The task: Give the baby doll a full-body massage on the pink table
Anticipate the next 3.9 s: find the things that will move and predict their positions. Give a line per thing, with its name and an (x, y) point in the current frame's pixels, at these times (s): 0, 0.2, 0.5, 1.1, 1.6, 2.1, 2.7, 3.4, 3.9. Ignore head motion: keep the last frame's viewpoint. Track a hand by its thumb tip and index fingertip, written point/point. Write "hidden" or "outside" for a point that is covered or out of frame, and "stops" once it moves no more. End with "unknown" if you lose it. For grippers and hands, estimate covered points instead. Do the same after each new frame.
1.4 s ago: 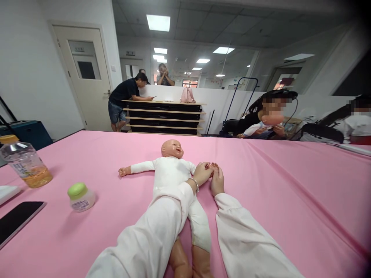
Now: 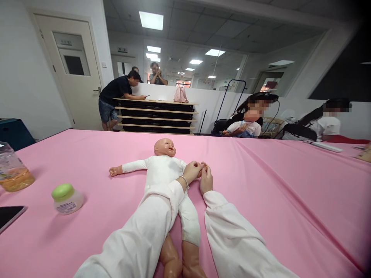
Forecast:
left hand: (180, 145)/(182, 144) (181, 144)/(183, 144) (193, 156)/(194, 155) (178, 139)/(180, 141) unknown
right hand: (203, 166)/(202, 162) (206, 166)/(202, 165) (206, 165)/(201, 164) (206, 165)/(202, 165) (205, 166)/(203, 164) (205, 166)/(203, 166) (212, 167)/(216, 167) (169, 147)/(165, 144) unknown

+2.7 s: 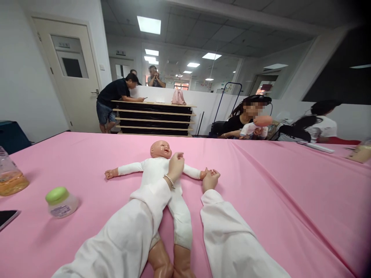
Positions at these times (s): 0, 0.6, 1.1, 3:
left hand: (183, 155)/(183, 153) (116, 169)/(110, 169) (124, 161)/(122, 157) (119, 163)/(119, 162)
right hand: (207, 168)/(211, 168) (164, 149)/(160, 146) unknown

